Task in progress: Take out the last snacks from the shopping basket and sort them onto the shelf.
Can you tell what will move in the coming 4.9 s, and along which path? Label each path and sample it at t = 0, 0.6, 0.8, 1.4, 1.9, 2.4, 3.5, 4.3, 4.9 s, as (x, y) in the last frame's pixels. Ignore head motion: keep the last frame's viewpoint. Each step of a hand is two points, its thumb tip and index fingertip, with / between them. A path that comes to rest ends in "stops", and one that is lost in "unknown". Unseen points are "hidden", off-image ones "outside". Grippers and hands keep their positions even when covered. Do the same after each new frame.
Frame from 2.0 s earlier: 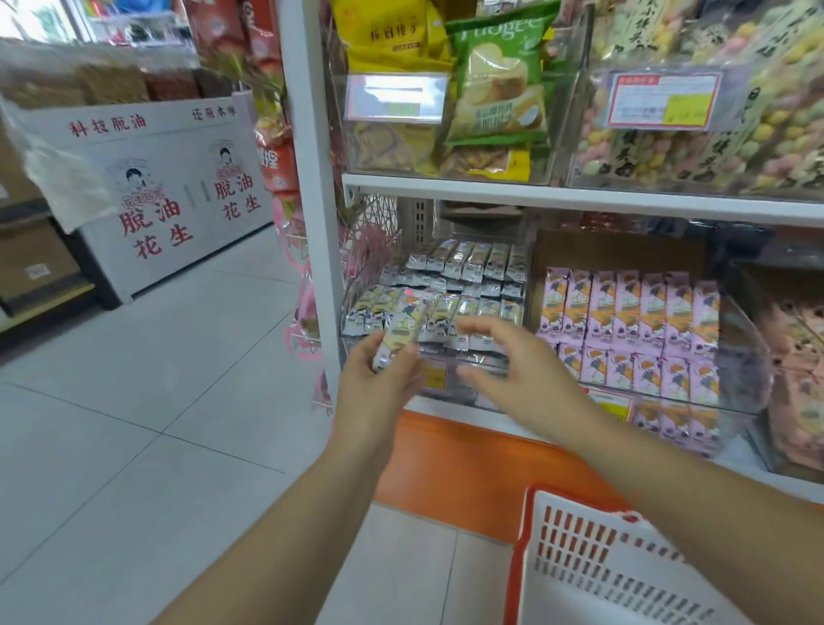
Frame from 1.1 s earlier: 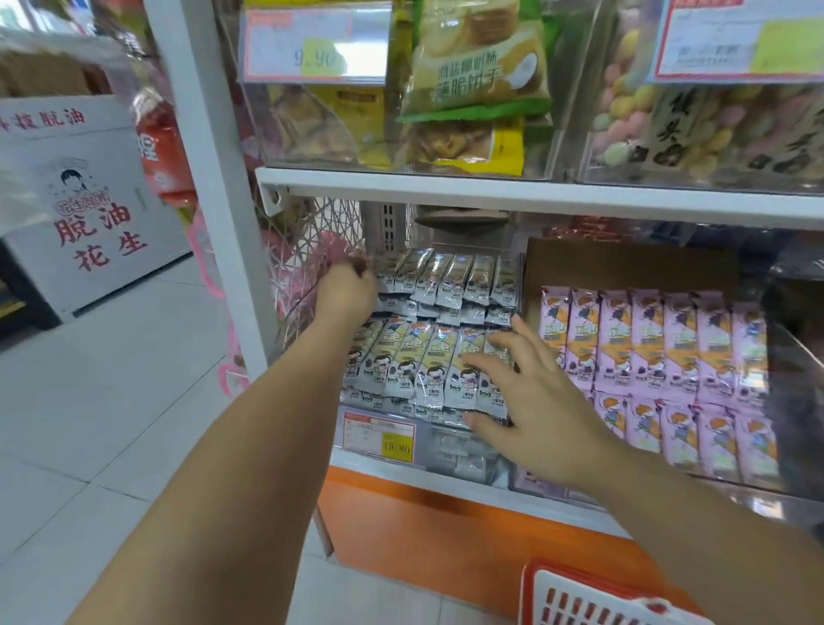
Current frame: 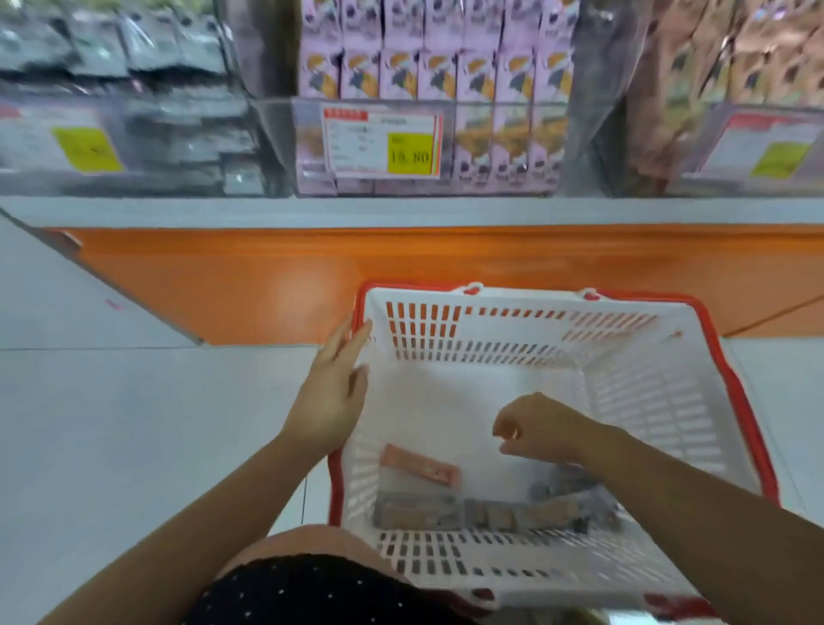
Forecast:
silver snack packet: hidden (471, 442) (424, 398) (118, 234) outside outside hidden hidden hidden
purple snack packet: (562, 460) (562, 460) (562, 460) (562, 460) (562, 460) (562, 460) (562, 460) (562, 460) (546, 447)
left hand: (364, 360)/(371, 315) (368, 364)/(371, 318) (363, 364)/(378, 335) (60, 313)/(80, 238) outside outside outside (329, 352)/(353, 329) (382, 384)/(394, 360)
right hand: (495, 440)/(489, 429) (482, 447)/(471, 427) (467, 393)/(429, 382) (194, 205)/(122, 71) outside outside outside (455, 350)/(443, 350) (557, 472)/(536, 446)

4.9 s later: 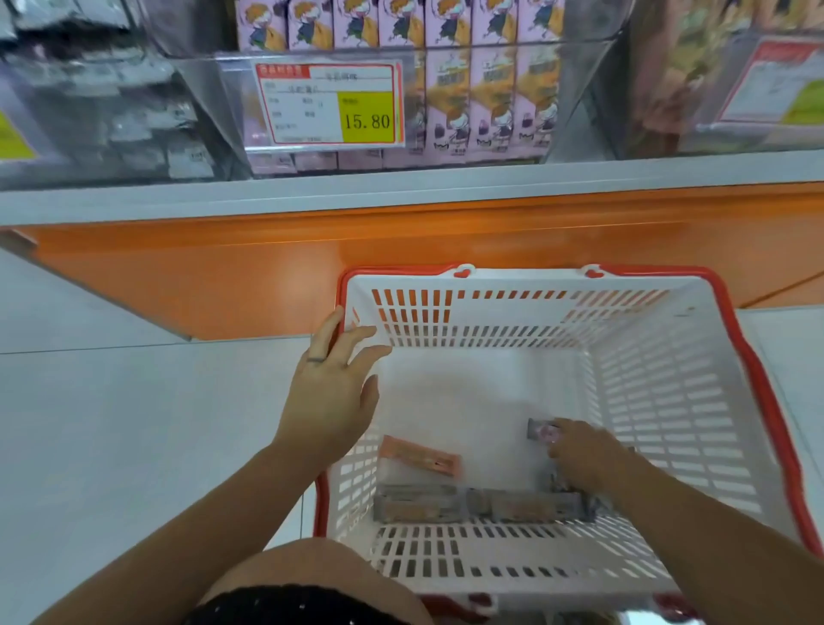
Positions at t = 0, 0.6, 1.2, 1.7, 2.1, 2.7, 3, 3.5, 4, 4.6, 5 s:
purple snack packet: (548, 432) (519, 366) (708, 82) outside outside outside outside stops
silver snack packet: hidden hidden hidden hidden hidden hidden hidden (598, 501) (574, 482) (637, 337) (544, 180)
left hand: (369, 377)/(380, 350) (372, 363)/(390, 331) (566, 233)/(531, 180) outside outside (563, 4)/(547, 28) outside (471, 330)/(471, 257) (456, 354)/(454, 288) (565, 362)/(554, 301) (413, 264)/(431, 223)
right hand: (561, 457)/(539, 430) (505, 348)/(495, 354) (652, 90)/(814, 39) outside/(563, 18) outside (596, 60)/outside (652, 39)/outside (609, 421)/(594, 397) (599, 487)/(593, 497) (600, 317)/(585, 299) (544, 145)/(556, 91)

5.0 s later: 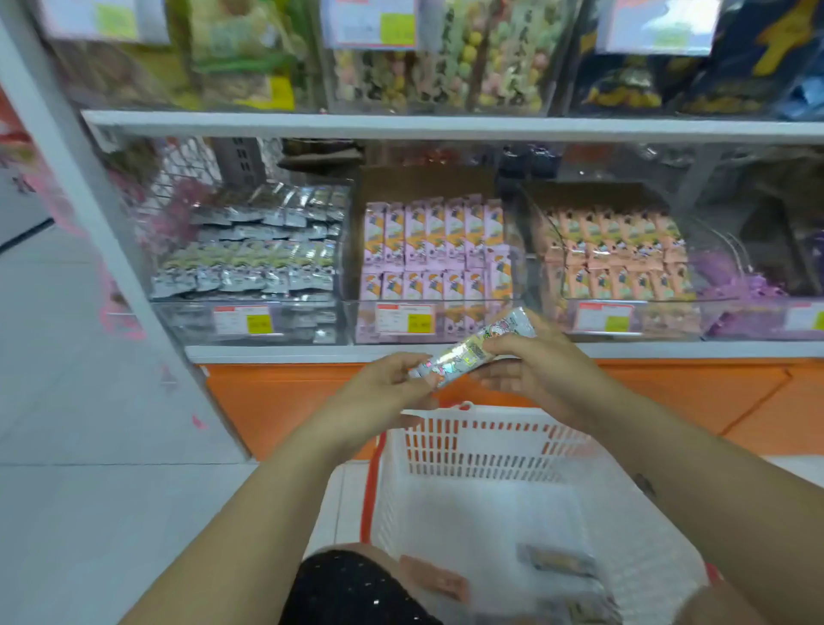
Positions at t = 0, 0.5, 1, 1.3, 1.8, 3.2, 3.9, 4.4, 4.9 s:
silver snack packet: (471, 350) (299, 294) (291, 225) (325, 236) (321, 245) stops
silver snack packet: (558, 561) (558, 561) (558, 561) (558, 561) (558, 561) (440, 436) (340, 306) (295, 244) (297, 244)
left hand: (438, 375)/(444, 363) (303, 304)/(293, 292) (287, 224)/(278, 215) (312, 233)/(314, 229) (371, 358)/(386, 344) (434, 424)/(451, 418) (332, 323)/(329, 298) (287, 240)/(271, 233) (287, 256)/(293, 234)
right hand: (478, 340)/(480, 326) (300, 305)/(327, 310) (381, 315)/(371, 281) (377, 320)/(368, 278) (444, 396)/(432, 393) (459, 431)/(446, 415) (383, 318)/(373, 296) (405, 362)/(394, 307) (415, 359)/(395, 309)

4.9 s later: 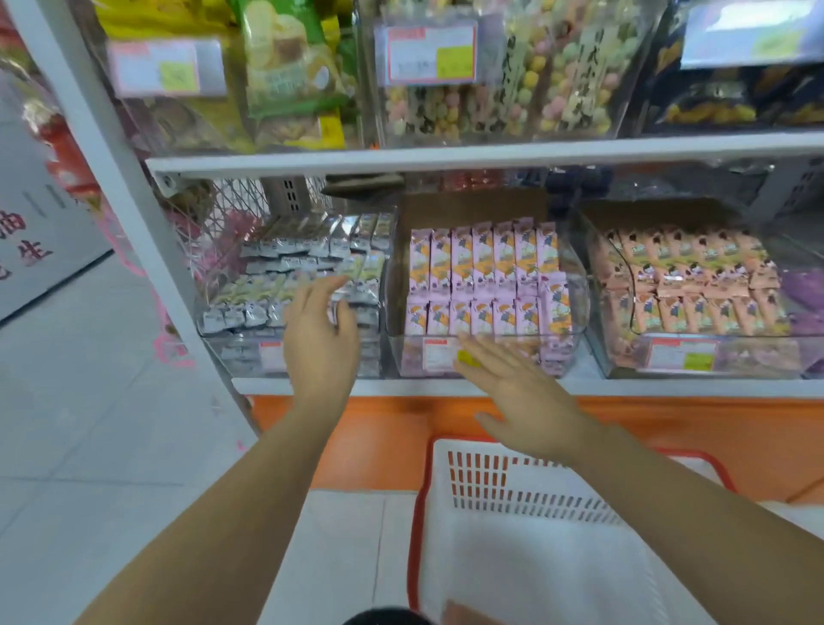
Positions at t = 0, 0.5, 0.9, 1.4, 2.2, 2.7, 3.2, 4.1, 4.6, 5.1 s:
silver snack packet: hidden hidden outside (535, 570) (460, 430) (331, 312) (324, 282) hidden hidden hidden
silver snack packet: hidden hidden hidden outside outside outside outside outside outside (606, 587)
left hand: (339, 297)/(345, 274) (441, 500)/(453, 467) (434, 503)/(447, 467) (442, 515)/(458, 480) (449, 464)/(439, 428) (335, 330)/(320, 308) (323, 279)/(323, 275) (557, 560)/(557, 526) outside (566, 619)/(557, 593)
right hand: (470, 405)/(448, 350) (561, 604)/(552, 582) outside (526, 573)/(540, 572) (477, 423)/(468, 389) (444, 390)/(448, 337) (452, 391)/(449, 346) (645, 623)/(634, 597) outside (597, 594)/(617, 595)

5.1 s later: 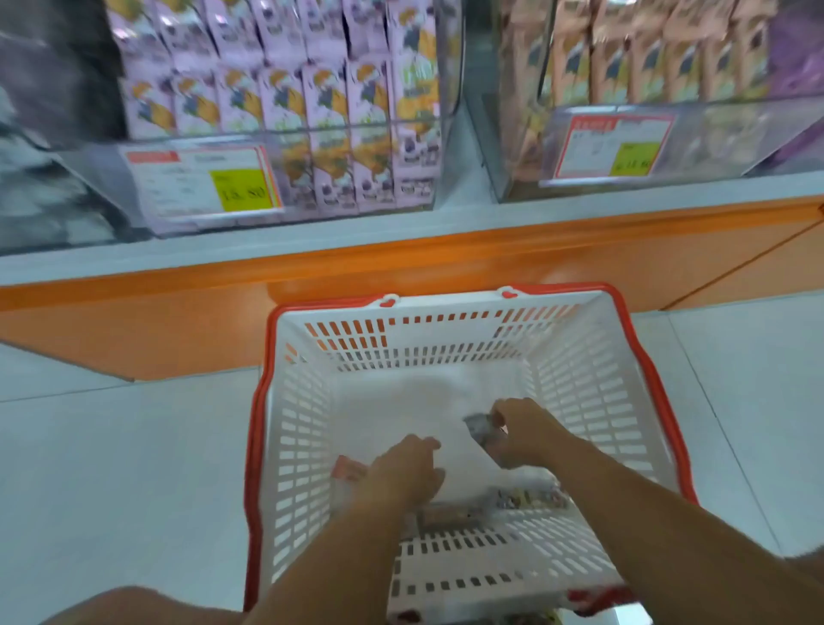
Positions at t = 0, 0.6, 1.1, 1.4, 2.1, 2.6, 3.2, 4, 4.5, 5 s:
silver snack packet: (484, 429) (368, 293) outside outside outside outside stops
silver snack packet: (530, 499) (530, 499) (530, 499) (530, 499) (530, 499) (530, 499) (530, 499) (504, 509) (455, 422) (204, 317)
left hand: (443, 464)/(438, 437) (324, 302)/(329, 328) outside outside outside outside (395, 371)/(403, 349) (428, 539)/(423, 528) (469, 485)/(451, 471) (165, 310)/(139, 273)
right hand: (474, 438)/(494, 432) (337, 294)/(369, 248) outside (29, 219)/(62, 178) (104, 227)/outside (104, 216)/outside (487, 445)/(487, 417) (510, 501)/(511, 489) (431, 387)/(438, 379) (224, 339)/(267, 354)

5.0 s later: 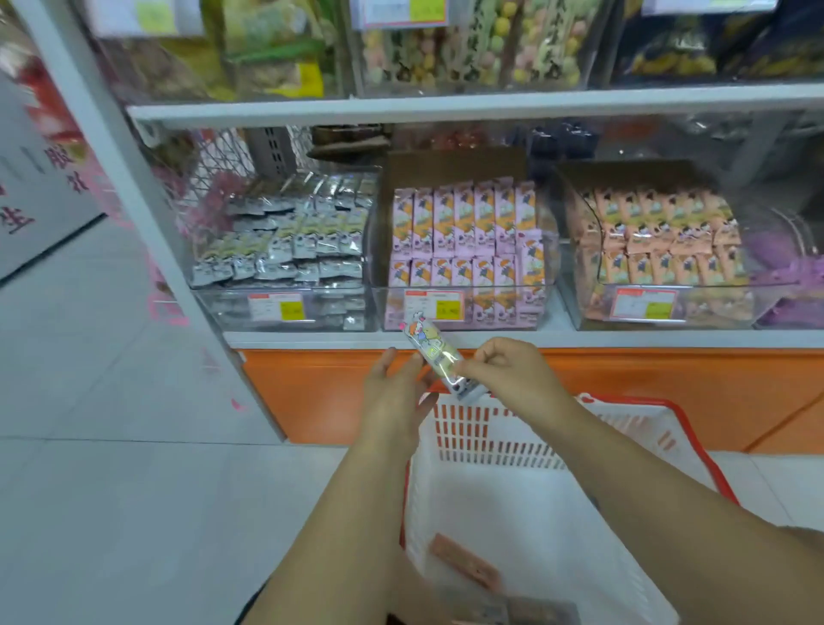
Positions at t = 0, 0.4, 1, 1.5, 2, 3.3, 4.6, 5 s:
silver snack packet: (442, 357) (326, 305) (245, 229) (261, 231) (258, 237) stops
silver snack packet: (541, 611) (541, 611) (541, 611) (541, 611) (541, 611) (476, 480) (237, 291) (218, 227)
left hand: (424, 353)/(402, 340) (337, 326)/(326, 314) (237, 230)/(232, 232) (245, 233)/(239, 224) (398, 419)/(403, 394) (433, 450)/(437, 427) (238, 289)/(229, 289) (207, 225)/(201, 224)
right hand: (452, 365)/(472, 373) (355, 319)/(352, 316) (366, 345)/(366, 292) (368, 343)/(364, 293) (470, 449)/(464, 441) (488, 482)/(474, 464) (330, 327)/(339, 276) (365, 333)/(365, 269)

